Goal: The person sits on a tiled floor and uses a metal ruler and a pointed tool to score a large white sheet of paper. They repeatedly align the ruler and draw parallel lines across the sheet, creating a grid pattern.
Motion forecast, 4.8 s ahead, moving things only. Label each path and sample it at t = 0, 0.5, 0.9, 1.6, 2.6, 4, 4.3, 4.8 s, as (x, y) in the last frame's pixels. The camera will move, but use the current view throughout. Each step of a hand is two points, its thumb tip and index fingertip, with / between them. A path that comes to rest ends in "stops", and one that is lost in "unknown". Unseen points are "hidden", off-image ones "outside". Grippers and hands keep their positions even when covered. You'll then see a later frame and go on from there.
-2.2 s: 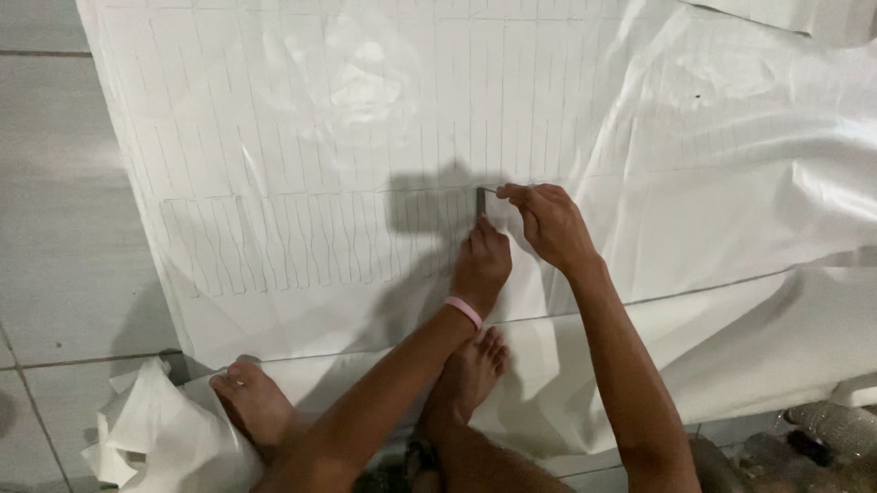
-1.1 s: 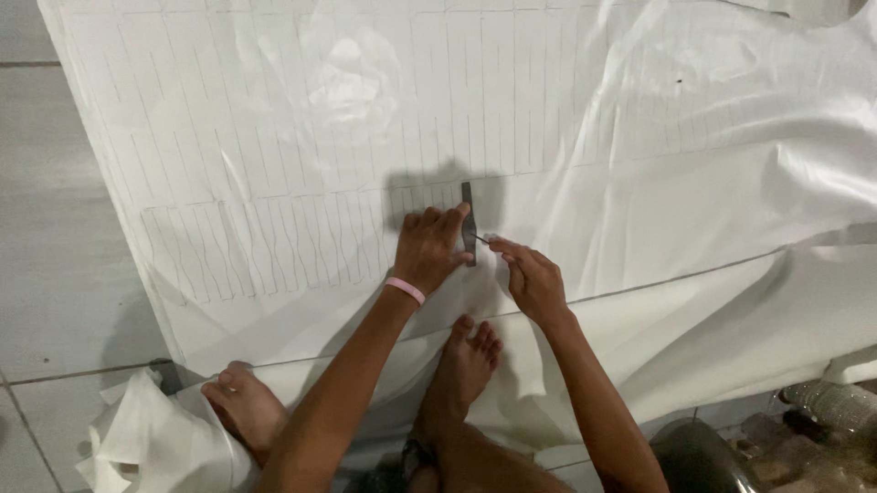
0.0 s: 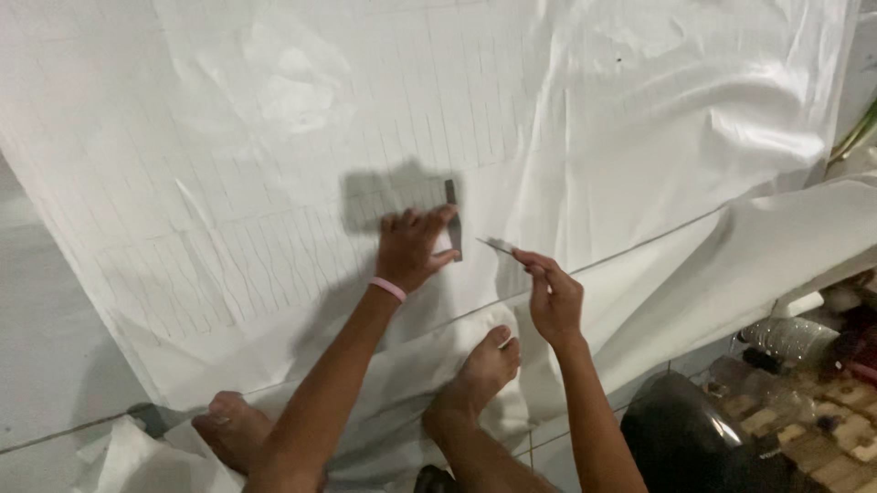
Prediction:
dark metal ruler template: (454, 220) (450, 212) (439, 212) (438, 212) (438, 202) (440, 213) (456, 212) (458, 210)
thin pointed scoring tool: (499, 246) (528, 239) (521, 220) (506, 206) (439, 170) (455, 220) (488, 205) (492, 212)
left hand: (456, 259)/(453, 207) (454, 252)/(453, 196) (446, 252)/(441, 194) (448, 255)/(442, 197) (464, 222)/(454, 198) (446, 250)/(437, 202) (463, 251)/(456, 201) (465, 251)/(461, 200)
right hand: (536, 261)/(523, 251) (571, 246)/(556, 239) (557, 219)/(541, 215) (538, 201)/(524, 199) (464, 168)/(449, 165) (478, 226)/(464, 217) (517, 211)/(501, 203) (519, 214)/(508, 208)

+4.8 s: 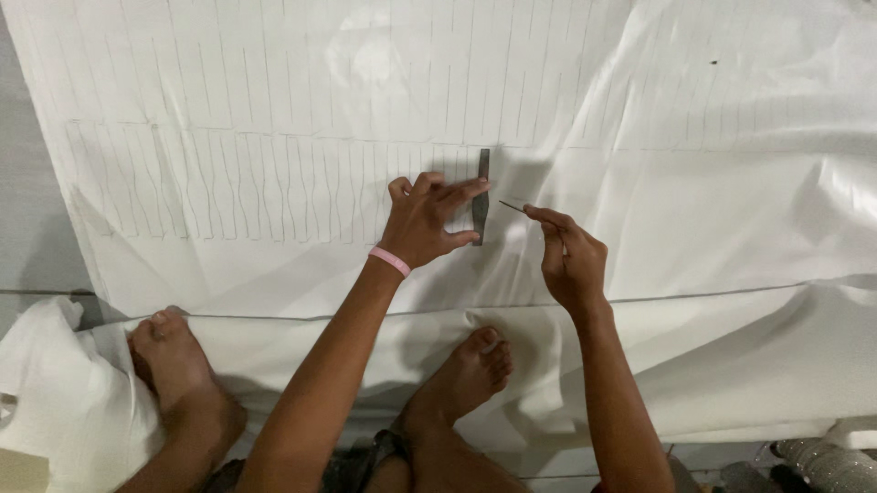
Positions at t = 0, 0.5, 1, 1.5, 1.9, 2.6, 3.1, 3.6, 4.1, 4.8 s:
dark metal ruler template: (481, 197) (483, 185) (482, 197) (482, 182) (481, 199) (479, 197) (479, 197) (501, 199) (500, 199) (499, 188)
thin pointed scoring tool: (517, 208) (505, 191) (501, 173) (497, 157) (483, 252) (493, 214) (496, 211) (532, 219) (546, 219) (526, 180)
left hand: (477, 245)/(487, 185) (484, 231)/(499, 190) (483, 235)/(501, 206) (473, 220)/(483, 185) (476, 237)/(482, 188) (475, 239)/(480, 184) (476, 240)/(481, 184) (497, 242)/(503, 192) (495, 241)/(501, 195) (546, 236)/(538, 194)
right hand: (546, 220)/(535, 209) (531, 201)/(514, 187) (502, 198)/(493, 191) (523, 178)/(511, 164) (513, 271)/(496, 264) (516, 227)/(501, 214) (520, 223)/(505, 212) (564, 229)/(553, 222) (575, 227)/(564, 220) (501, 246)/(491, 239)

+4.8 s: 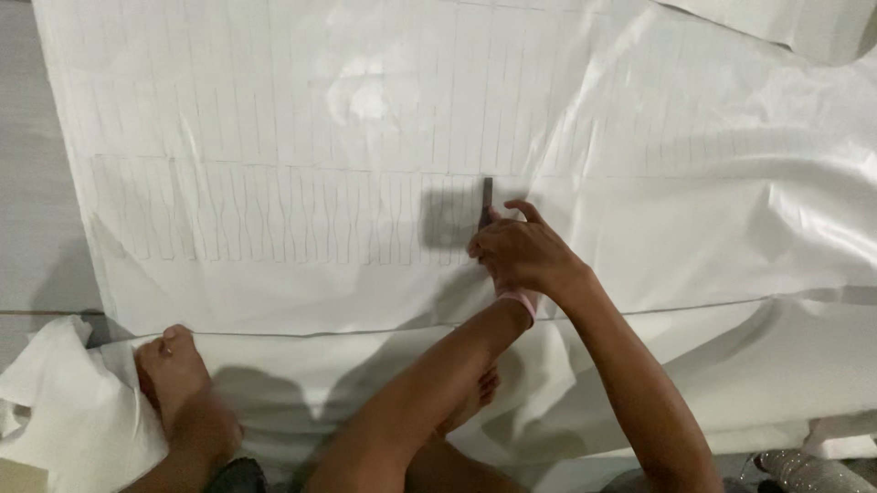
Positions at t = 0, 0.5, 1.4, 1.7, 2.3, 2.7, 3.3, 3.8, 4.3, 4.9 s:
dark metal ruler template: (485, 214) (483, 218) (487, 224) (485, 223) (486, 223) (485, 222) (499, 225) stops
thin pointed scoring tool: (507, 206) (493, 179) (492, 261) (492, 270) (492, 272) (500, 246) (525, 233) (534, 238) (541, 240) (532, 220)
left hand: (529, 257)/(520, 219) (498, 253)/(504, 227) (480, 259)/(483, 224) (480, 259)/(480, 228) (480, 260)/(479, 228) (481, 260)/(483, 216) (496, 264)/(502, 213) (502, 266)/(508, 214) (503, 268)/(509, 215) (517, 256)/(523, 226)
right hand: (487, 266)/(477, 260) (513, 183)/(505, 177) (514, 280)/(498, 271) (521, 285)/(506, 276) (522, 285)/(507, 277) (523, 261)/(511, 248) (553, 250)/(539, 238) (561, 251)/(552, 243) (565, 250)/(557, 243) (531, 243)/(523, 241)

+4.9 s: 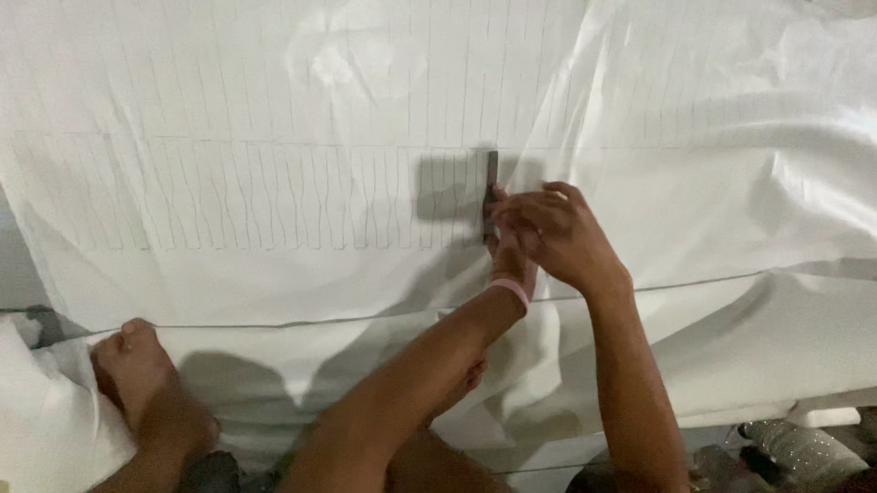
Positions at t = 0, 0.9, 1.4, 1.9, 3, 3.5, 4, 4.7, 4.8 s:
dark metal ruler template: (489, 199) (488, 185) (491, 185) (490, 200) (489, 199) (509, 197) (508, 199) (509, 199) (506, 180)
thin pointed scoring tool: (518, 194) (502, 160) (508, 158) (495, 254) (501, 211) (547, 224) (552, 218) (554, 199) (547, 191)
left hand: (503, 232)/(510, 200) (502, 227)/(503, 198) (483, 233)/(492, 191) (486, 239)/(491, 189) (484, 242)/(489, 186) (505, 241)/(511, 188) (507, 242)/(511, 190) (503, 236)/(510, 194) (502, 240)/(517, 201)
right hand: (517, 219)/(508, 217) (525, 164)/(516, 159) (533, 174)/(523, 166) (522, 272)/(510, 260) (536, 233)/(518, 216) (578, 238)/(569, 230) (582, 231)/(572, 223) (582, 213)/(572, 201) (580, 205)/(568, 193)

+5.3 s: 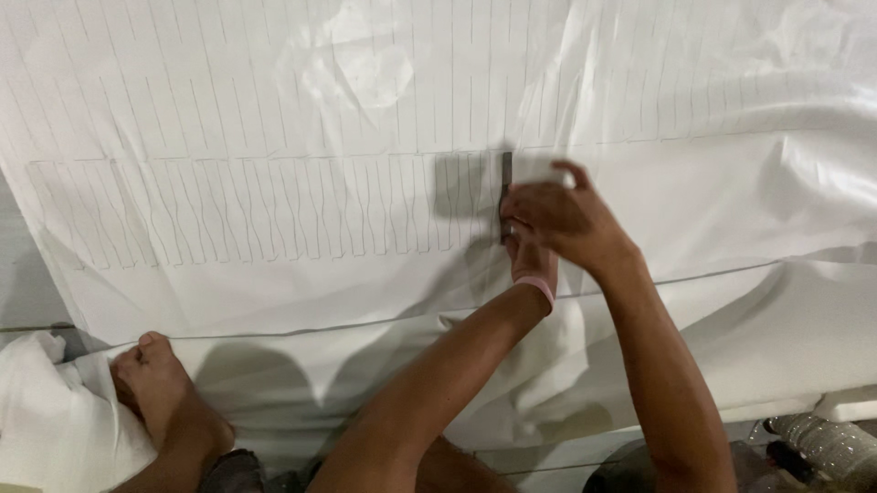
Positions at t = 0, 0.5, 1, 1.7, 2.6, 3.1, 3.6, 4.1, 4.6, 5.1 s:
dark metal ruler template: (504, 196) (502, 193) (505, 200) (506, 200) (524, 202) (526, 201) (524, 186) (524, 199) (525, 186) (527, 198)
thin pointed scoring tool: (532, 172) (525, 154) (510, 256) (520, 214) (563, 225) (567, 225) (563, 191) (553, 174) (543, 157) (531, 253)
left hand: (505, 231)/(515, 204) (521, 231)/(523, 206) (502, 240)/(501, 204) (503, 241)/(504, 191) (525, 244)/(527, 195) (527, 241)/(527, 191) (529, 230)/(550, 195) (523, 233)/(540, 204) (531, 222)/(534, 200) (521, 238)/(522, 200)
right hand: (515, 230)/(506, 216) (553, 163)/(543, 153) (539, 278)/(522, 266) (545, 227)/(533, 219) (591, 235)/(580, 230) (594, 234)/(584, 230) (575, 211)/(569, 200) (551, 191)/(537, 188) (574, 164)/(559, 157) (560, 272)/(546, 264)

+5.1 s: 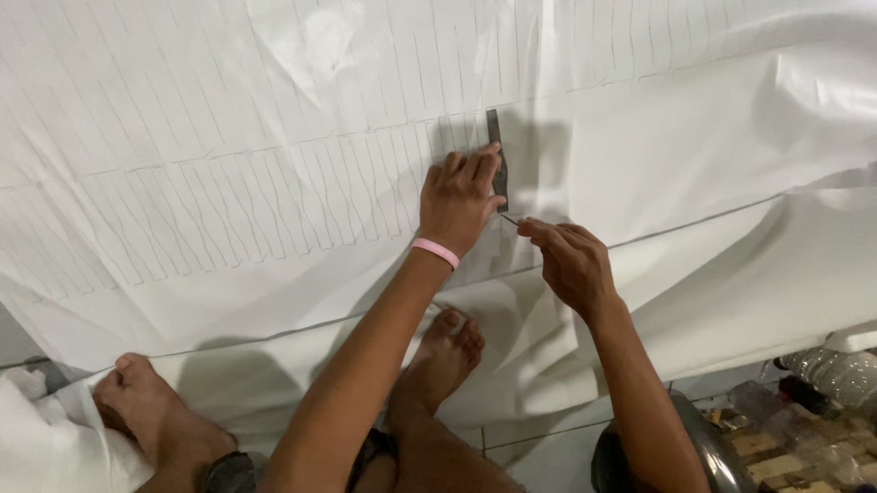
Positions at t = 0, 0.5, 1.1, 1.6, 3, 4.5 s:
thin pointed scoring tool: (511, 219) (514, 182) (537, 170) (561, 176) hidden (537, 187)
left hand: (500, 204)/(494, 163) (499, 202)/(496, 149) (512, 199)/(508, 141) (516, 198)/(511, 151) (524, 189)/(538, 150) (521, 196)/(513, 152)
right hand: (544, 235)/(527, 228) (543, 191)/(528, 183) (570, 181)/(556, 170) (596, 187)/(582, 180) (536, 193)/(526, 198) (570, 200)/(555, 189)

